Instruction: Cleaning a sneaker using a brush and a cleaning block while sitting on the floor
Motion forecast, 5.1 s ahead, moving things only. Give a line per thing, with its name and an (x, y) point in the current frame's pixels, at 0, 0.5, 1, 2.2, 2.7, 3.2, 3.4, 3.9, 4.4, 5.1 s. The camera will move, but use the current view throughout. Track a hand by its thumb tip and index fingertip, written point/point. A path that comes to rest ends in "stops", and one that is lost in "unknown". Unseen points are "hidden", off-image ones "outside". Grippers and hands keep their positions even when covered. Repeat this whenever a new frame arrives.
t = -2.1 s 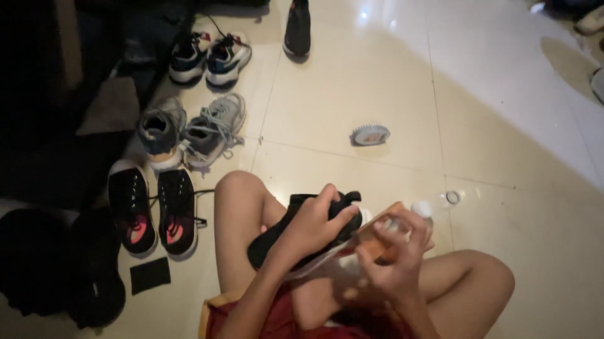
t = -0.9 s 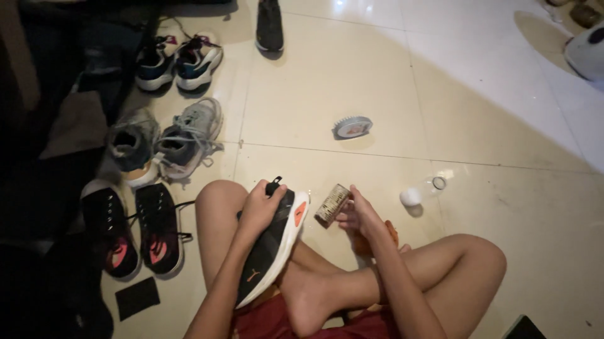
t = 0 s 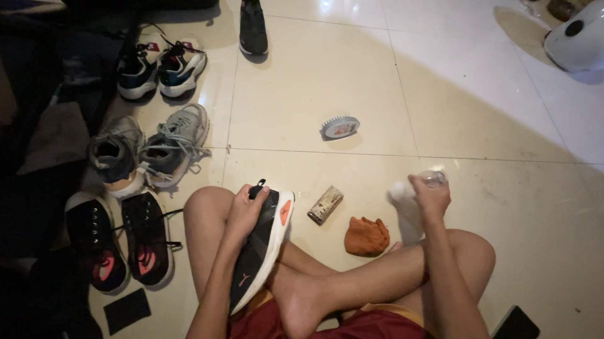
small clear plastic bottle: (418, 185) (419, 184) (417, 179) (414, 181) (401, 190) (345, 203) (349, 199) (353, 194) stops
right hand: (406, 176)/(431, 175) (406, 179)/(431, 176) (406, 171)/(424, 175) (404, 174)/(423, 178) (385, 189)/(409, 177) (354, 208)/(350, 183) (357, 208)/(344, 184) (356, 205)/(340, 184) (359, 201)/(339, 186) (358, 200)/(338, 187)

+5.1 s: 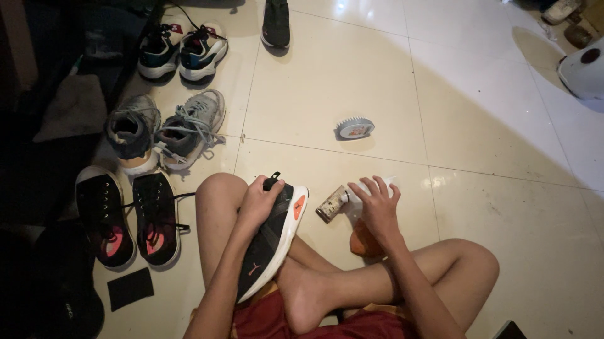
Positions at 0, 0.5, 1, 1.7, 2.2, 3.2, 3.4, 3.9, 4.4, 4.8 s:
wooden shoe brush: (332, 203) (332, 203) (332, 203) (333, 203) (333, 201) (299, 218) (296, 218) (311, 212) (291, 241) (297, 233)
small clear plastic bottle: (369, 191) (362, 192) (384, 187) stops
right hand: (368, 201)/(350, 186) (363, 204)/(358, 180) (374, 195)/(400, 177) (317, 225)/(355, 183) (322, 228)/(348, 181) (286, 262)/(297, 187) (283, 262)/(289, 196) (306, 251)/(313, 193) (274, 261)/(279, 212) (282, 260)/(287, 216)

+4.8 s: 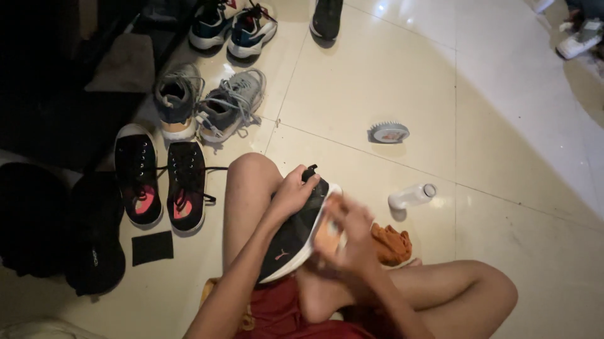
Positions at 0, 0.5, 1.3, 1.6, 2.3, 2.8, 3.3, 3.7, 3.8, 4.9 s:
wooden shoe brush: (329, 226) (325, 234) (324, 234) (325, 232) (352, 198) (346, 202) (341, 201) (356, 184) (352, 190) (355, 204)
right hand: (314, 249)/(326, 207) (312, 244)/(324, 204) (309, 247)/(325, 205) (312, 243)/(330, 200) (331, 217)/(344, 188) (325, 223)/(334, 193) (327, 214)/(342, 190) (343, 190)/(353, 179) (339, 192)/(350, 178) (336, 214)/(351, 196)

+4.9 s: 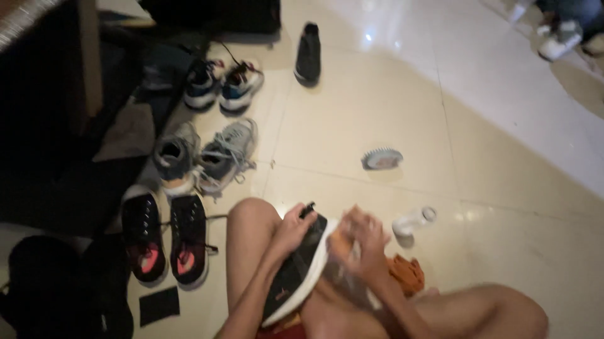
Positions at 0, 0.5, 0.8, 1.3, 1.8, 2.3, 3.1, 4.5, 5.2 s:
black sneaker with white sole and orange logo: (298, 267) (301, 269) (300, 267) (296, 266) (297, 267) (300, 264) (299, 260) (302, 274) (298, 290)
wooden shoe brush: (343, 236) (346, 231) (347, 232) (339, 238) (338, 237) (339, 215) (340, 216) (402, 281) (377, 264)
left hand: (313, 212)/(309, 215) (315, 212)/(307, 218) (314, 211)/(306, 218) (314, 213)/(308, 218) (316, 213)/(309, 219) (311, 215)/(307, 221) (303, 211)/(295, 216) (353, 263)/(336, 281) (332, 236)/(321, 249)
right hand: (329, 248)/(340, 228) (329, 240)/(340, 226) (333, 238)/(341, 226) (324, 256)/(331, 241) (329, 246)/(330, 232) (341, 206)/(334, 208) (348, 196)/(332, 205) (385, 282)/(404, 257) (350, 282)/(354, 262)

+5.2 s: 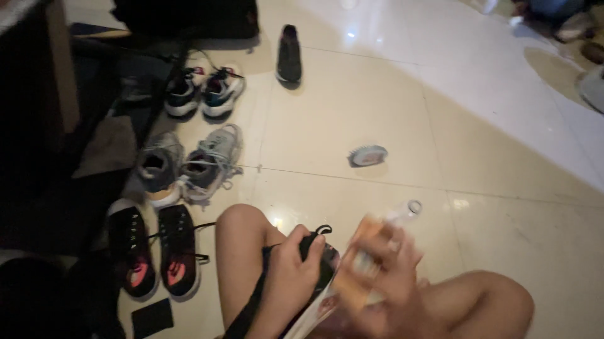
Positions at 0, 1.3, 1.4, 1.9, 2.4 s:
black sneaker with white sole and orange logo: (288, 294) (282, 287) (282, 284) stops
wooden shoe brush: (361, 264) (312, 272) (328, 251) (317, 272) (336, 242)
left hand: (319, 238)/(309, 252) (302, 219)/(295, 229) (303, 219)/(296, 228) (303, 218)/(294, 228) (305, 218)/(300, 227)
right hand: (336, 283)/(339, 263) (302, 280)/(299, 264) (312, 265)/(311, 250) (310, 283)/(306, 267) (321, 259)/(320, 241)

